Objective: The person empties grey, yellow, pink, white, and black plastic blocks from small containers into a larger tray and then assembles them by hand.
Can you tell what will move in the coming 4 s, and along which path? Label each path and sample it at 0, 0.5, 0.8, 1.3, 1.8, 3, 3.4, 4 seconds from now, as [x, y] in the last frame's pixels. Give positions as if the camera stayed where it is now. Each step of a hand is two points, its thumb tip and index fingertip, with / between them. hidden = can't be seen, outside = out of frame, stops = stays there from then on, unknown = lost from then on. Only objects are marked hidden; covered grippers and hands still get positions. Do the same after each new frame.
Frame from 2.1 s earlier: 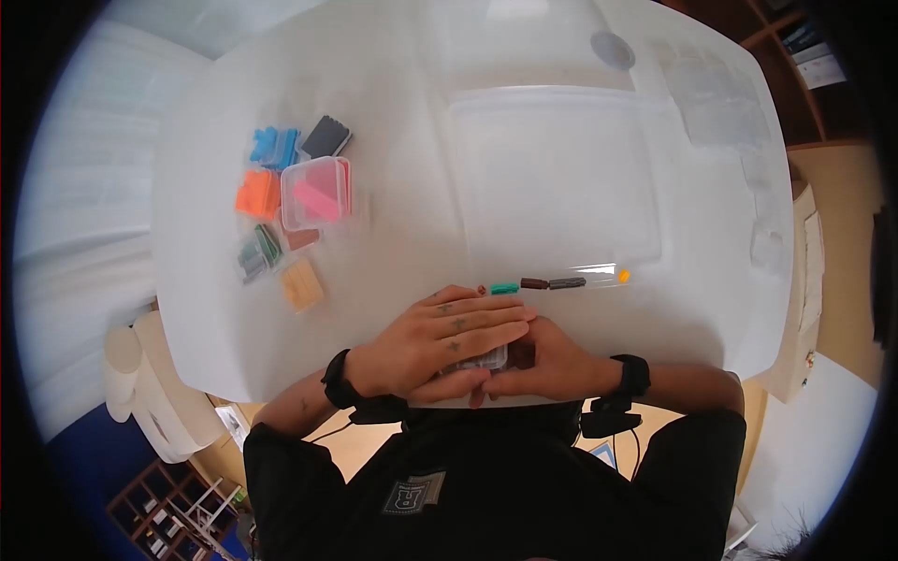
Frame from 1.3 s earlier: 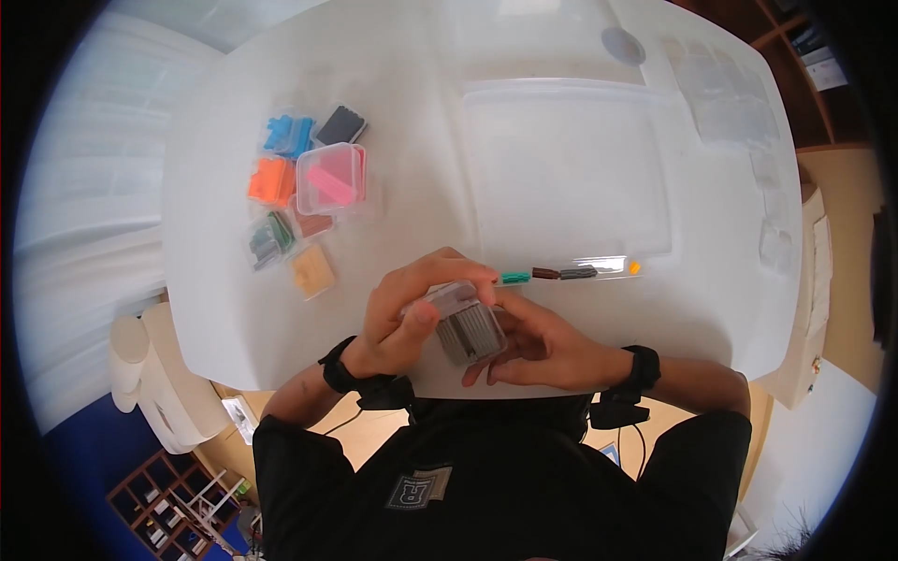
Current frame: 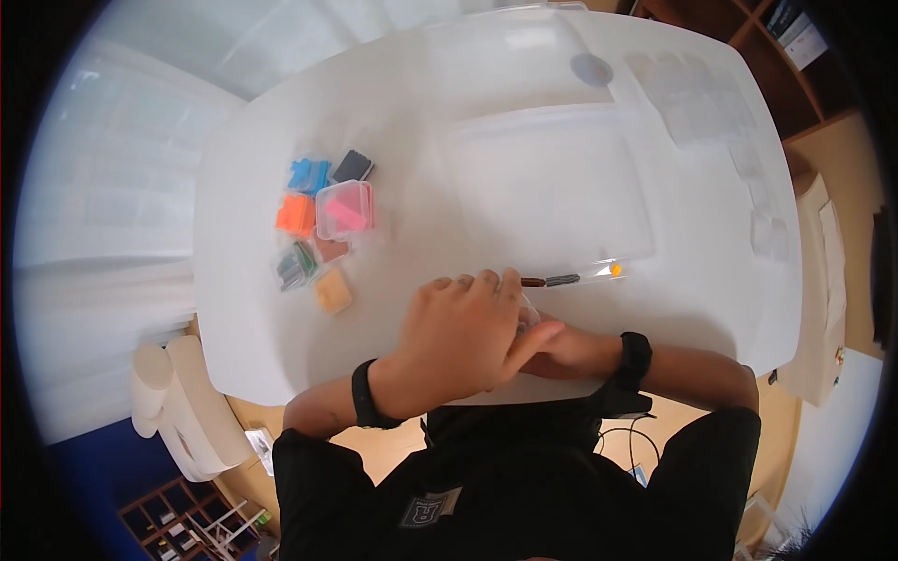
small clear plastic container: [526, 317] [469, 311] [403, 282] hidden hidden [404, 291] stops
bunch of grey ridged plastic blocks: [507, 338] [501, 341] [502, 342] [507, 351] [567, 289] [586, 279] [590, 283] [590, 289]
left hand: [547, 331]/[508, 282] [490, 311]/[483, 265] [436, 298]/[425, 250] [451, 322]/[421, 247] [526, 303]/[506, 289] [539, 289]/[530, 283] [544, 296]/[538, 285] [544, 305]/[539, 294]
right hand: [503, 337]/[472, 332] [505, 313]/[464, 318] [499, 338]/[467, 345] [494, 356]/[470, 359] [550, 289]/[538, 266] [558, 289]/[557, 272] [560, 292]/[557, 273] [561, 300]/[560, 282]

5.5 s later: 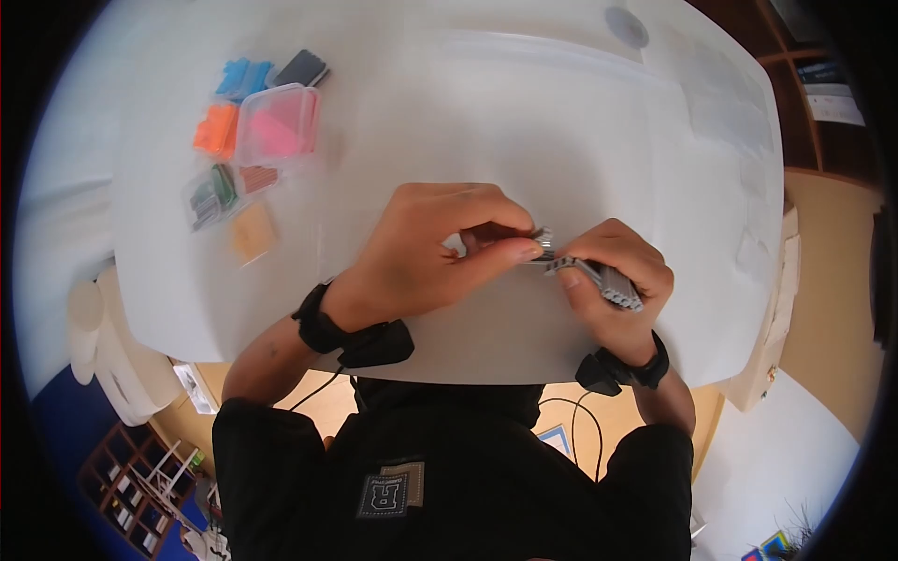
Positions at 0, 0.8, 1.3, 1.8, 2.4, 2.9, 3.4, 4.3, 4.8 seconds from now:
bunch of grey ridged plastic blocks: [600, 279] [586, 268] [580, 273] [584, 268] [585, 285] [605, 275] [592, 262] [584, 274] [583, 269]
left hand: [523, 251]/[520, 238] [526, 273]/[528, 256] [519, 275]/[520, 262] [517, 255]/[533, 250] [523, 291]/[530, 275] [503, 248]/[511, 234] [523, 279]/[532, 259] [525, 271]/[525, 258] [517, 269]/[527, 249]
right hand: [558, 270]/[565, 252] [545, 275]/[569, 238] [544, 283]/[550, 259] [550, 277]/[560, 252] [541, 286]/[558, 272] [561, 271]/[574, 257] [553, 269]/[571, 234] [544, 272]/[550, 253] [541, 267]/[548, 248]

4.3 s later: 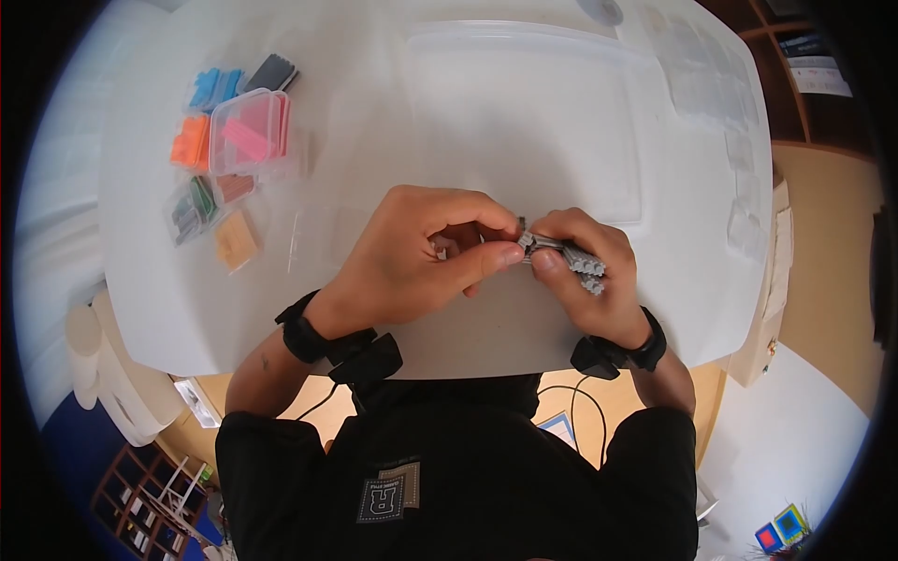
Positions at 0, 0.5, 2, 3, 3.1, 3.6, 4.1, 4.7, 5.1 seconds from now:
bunch of grey ridged plastic blocks: [570, 258] [568, 253] [569, 258] [568, 260] [573, 256] [568, 257] [576, 248] [546, 255] [555, 270]
left hand: [507, 260]/[507, 246] [500, 258]/[508, 237] [492, 237]/[498, 203] [498, 260]/[509, 239] [489, 242]/[498, 209] [501, 261]/[513, 234] [509, 251]/[526, 223] [495, 250]/[498, 238] [496, 261]/[500, 255]
right hand: [528, 259]/[532, 239] [524, 255]/[531, 234] [524, 257]/[530, 235] [523, 258]/[530, 241] [527, 254]/[533, 236] [524, 256]/[535, 243] [542, 249]/[533, 235] [518, 265]/[517, 257] [514, 276]/[528, 273]

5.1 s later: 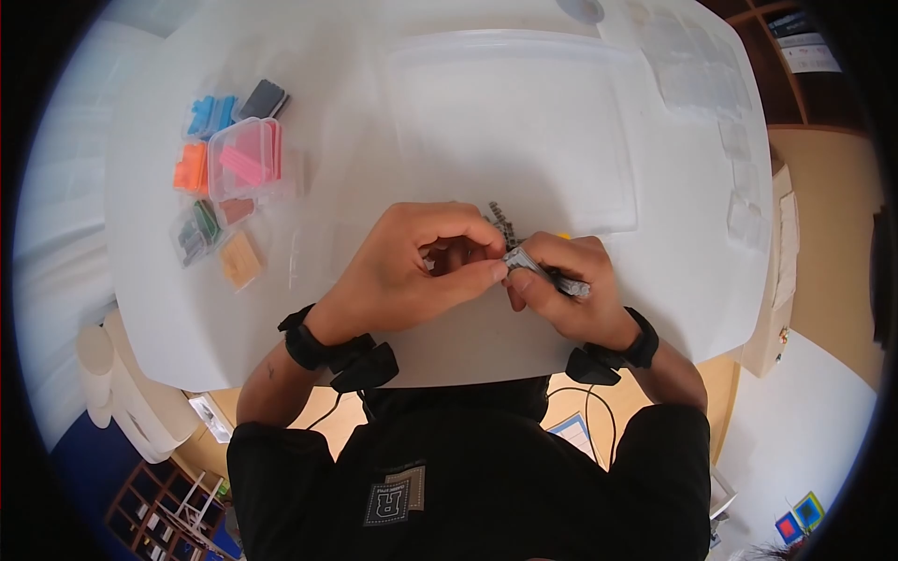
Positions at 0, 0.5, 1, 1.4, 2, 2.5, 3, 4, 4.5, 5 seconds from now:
bunch of grey ridged plastic blocks: [547, 273] [547, 272] [549, 287] [560, 274] [543, 273] [532, 263] stops
left hand: [488, 269]/[491, 263] [484, 273]/[486, 264] [490, 291]/[492, 282] [476, 254]/[481, 238] [480, 235]/[473, 221] [489, 261]/[482, 248] [482, 255]/[482, 251] [491, 252]/[491, 238] [489, 261]/[479, 250] [495, 252]/[481, 251]
right hand: [509, 282]/[522, 278] [508, 281]/[515, 275] [513, 297]/[527, 290] [523, 265]/[528, 278] [512, 261]/[502, 262] [504, 261]/[506, 240] [504, 276]/[505, 268] [504, 265]/[501, 254] stops

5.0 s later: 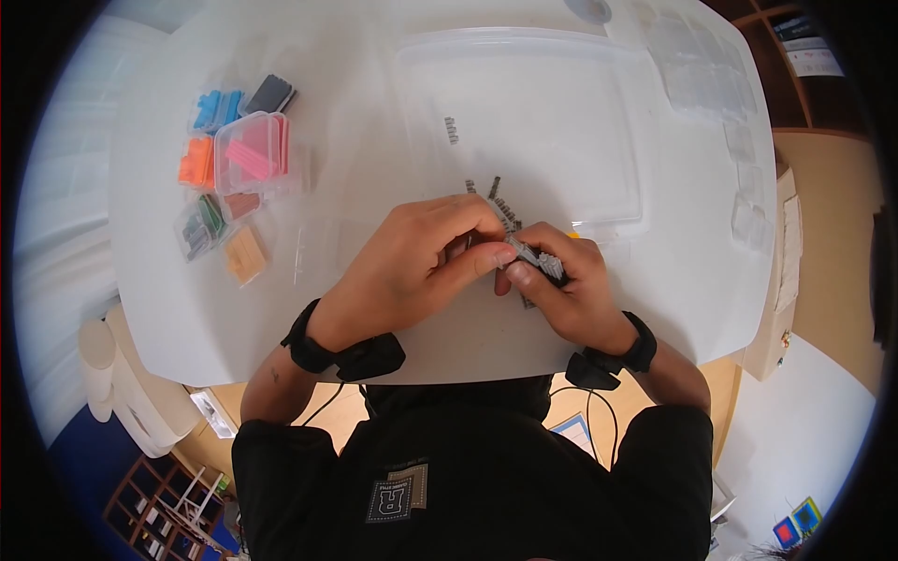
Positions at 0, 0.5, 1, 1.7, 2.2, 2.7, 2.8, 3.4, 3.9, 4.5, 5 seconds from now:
bunch of grey ridged plastic blocks: [539, 262] [541, 268] [546, 253] [537, 261] [537, 262] [533, 263] [534, 263] [538, 266] [537, 269] [542, 257] [553, 246]
left hand: [501, 250]/[487, 249] [498, 263]/[490, 262] [473, 213]/[475, 185] [507, 271]/[513, 249] [497, 266]/[492, 255] [499, 254]/[498, 241] [500, 255]/[498, 244] [498, 259]/[498, 255] [498, 255]/[499, 253] [494, 247]/[495, 226] [488, 239]/[495, 177]
right hand: [508, 269]/[502, 254] [501, 286]/[508, 269] [515, 257]/[506, 239] [510, 273]/[498, 195] [506, 273]/[497, 231] [513, 268]/[502, 254] [512, 268]/[502, 253] [510, 275]/[508, 262] [508, 269]/[504, 260] [531, 241]/[504, 241] [551, 217]/[510, 219]

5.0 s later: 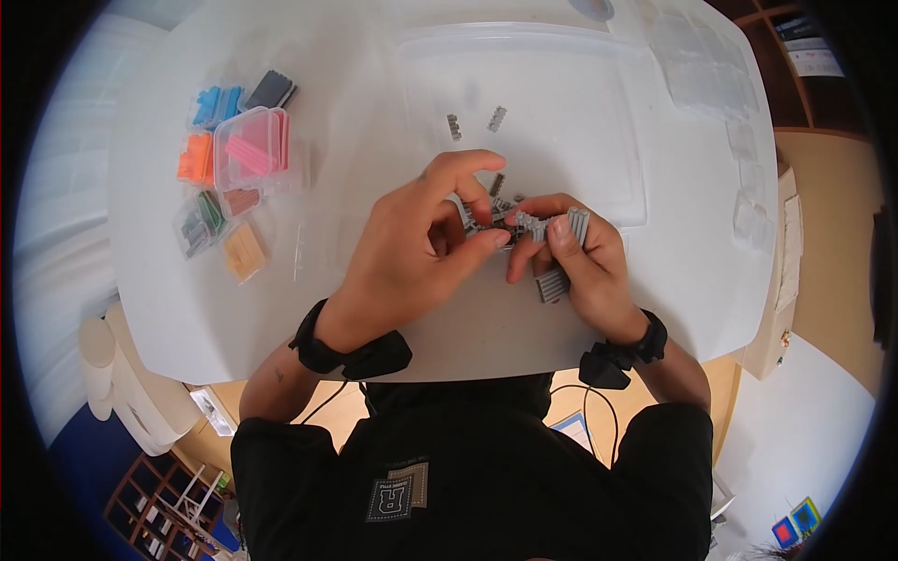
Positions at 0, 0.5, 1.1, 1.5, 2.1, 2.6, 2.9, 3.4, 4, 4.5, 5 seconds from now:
bunch of grey ridged plastic blocks: [556, 243] [549, 248] [541, 255] [541, 258] [544, 261] [546, 260] [555, 256] [579, 250] [627, 225] [555, 233] [546, 248]
left hand: [491, 236]/[498, 173] [505, 254]/[514, 239] [503, 256]/[494, 246] [502, 258]/[493, 249] [501, 256]/[494, 256] [501, 244]/[494, 249] [480, 211]/[482, 199] [494, 273]/[498, 265] [473, 199]/[480, 200] [510, 252]/[504, 208] [503, 261]/[491, 229]
right hand: [554, 214]/[513, 215] [537, 232]/[515, 213] [527, 243]/[519, 242] [524, 246]/[520, 248] [525, 248]/[519, 253] [528, 245]/[522, 250] [536, 237]/[517, 236] [574, 214]/[534, 216] [643, 183]/[597, 197] [572, 223]/[526, 183] [599, 213]/[511, 186]

